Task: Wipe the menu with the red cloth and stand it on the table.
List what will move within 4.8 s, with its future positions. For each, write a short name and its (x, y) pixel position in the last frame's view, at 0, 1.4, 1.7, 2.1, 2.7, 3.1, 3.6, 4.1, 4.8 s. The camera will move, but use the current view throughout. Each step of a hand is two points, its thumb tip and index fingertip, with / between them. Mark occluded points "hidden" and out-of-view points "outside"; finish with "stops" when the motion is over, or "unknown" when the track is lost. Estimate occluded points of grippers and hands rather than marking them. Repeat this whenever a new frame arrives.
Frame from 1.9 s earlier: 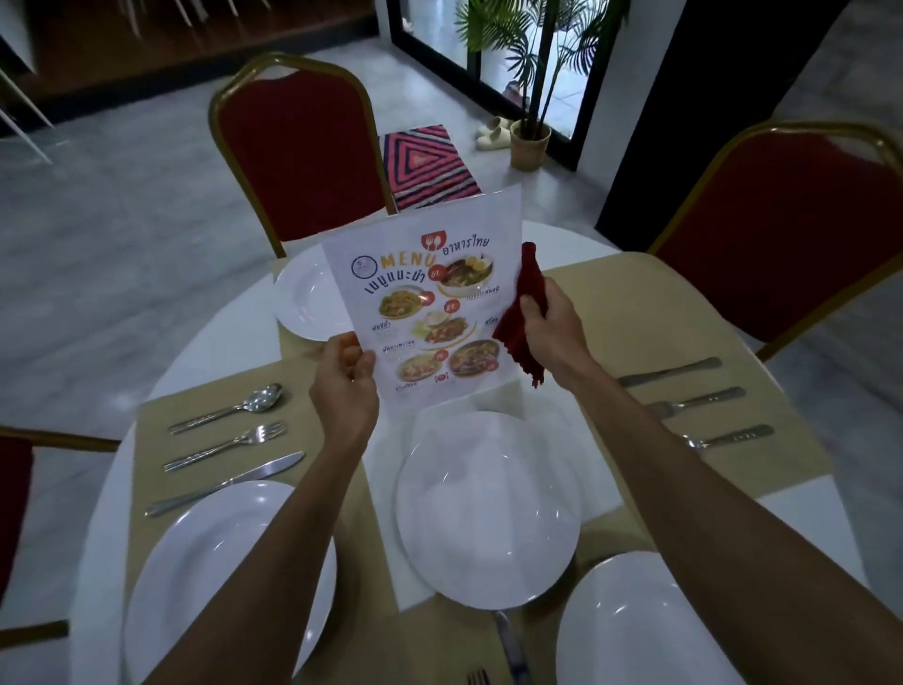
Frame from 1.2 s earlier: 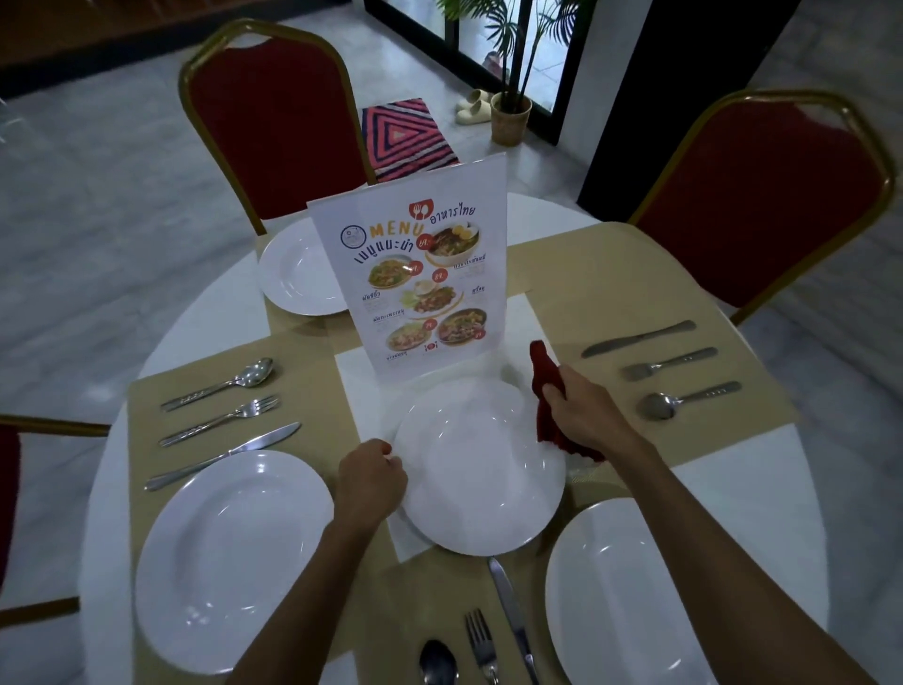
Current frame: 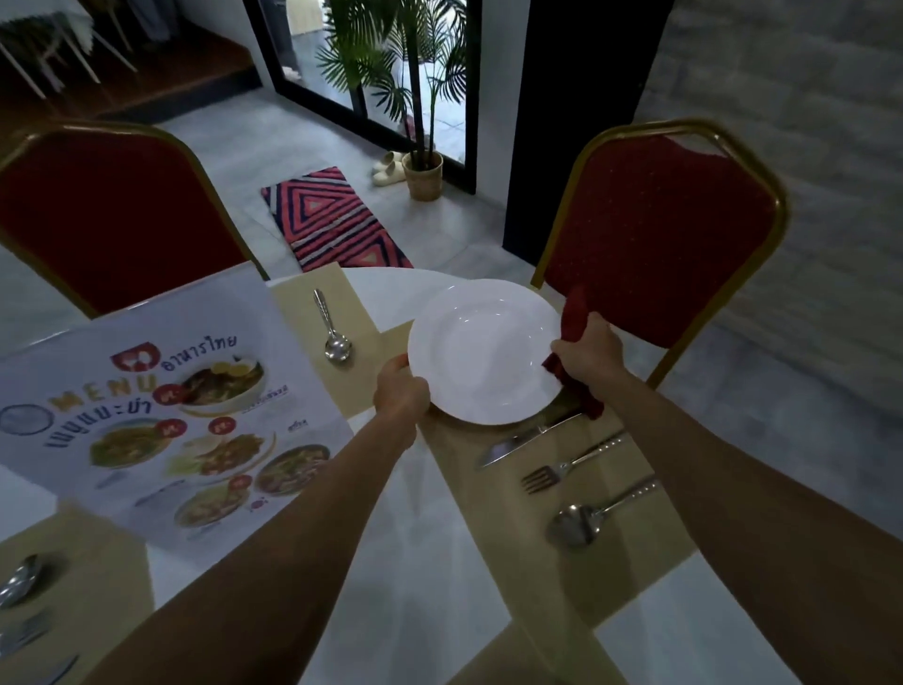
menu in clear stand: (181, 424) (181, 424) (193, 460) (163, 632) outside hidden hidden hidden (151, 607)
red cloth: (571, 346) (339, 444) (349, 462) outside outside outside outside hidden (400, 602)
white round plate: (487, 350) (479, 373) stops
left hand: (416, 388)/(415, 356) (96, 523)/(104, 525) (29, 503)/(94, 520) outside/(61, 628) outside outside unknown
right hand: (557, 343)/(579, 324) (331, 399)/(332, 397) (342, 406)/(340, 408) outside outside/(113, 634) outside unknown

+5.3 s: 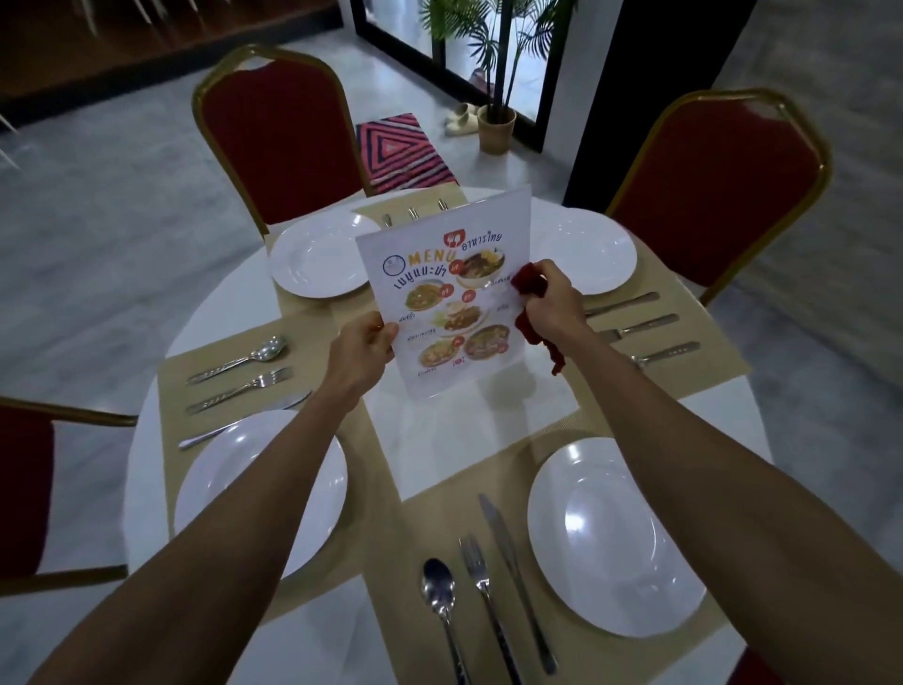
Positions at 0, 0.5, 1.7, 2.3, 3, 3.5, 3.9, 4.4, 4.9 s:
red cloth: (533, 314) (530, 319) (527, 325) (528, 322) (527, 325) (448, 430) (326, 608) outside outside
left hand: (395, 324)/(400, 321) (390, 316)/(396, 309) (383, 331)/(393, 327) (386, 334)/(402, 326) (384, 327)/(377, 316) (403, 400)/(401, 389) (302, 555)/(303, 537) (272, 667)/(286, 657) (262, 672)/(304, 637)
right hand: (542, 301)/(523, 284) (538, 303)/(523, 285) (528, 303)/(521, 286) (529, 300)/(525, 284) (529, 303)/(528, 290) (444, 390)/(435, 392) (343, 523)/(340, 539) (351, 683)/(363, 660) outside

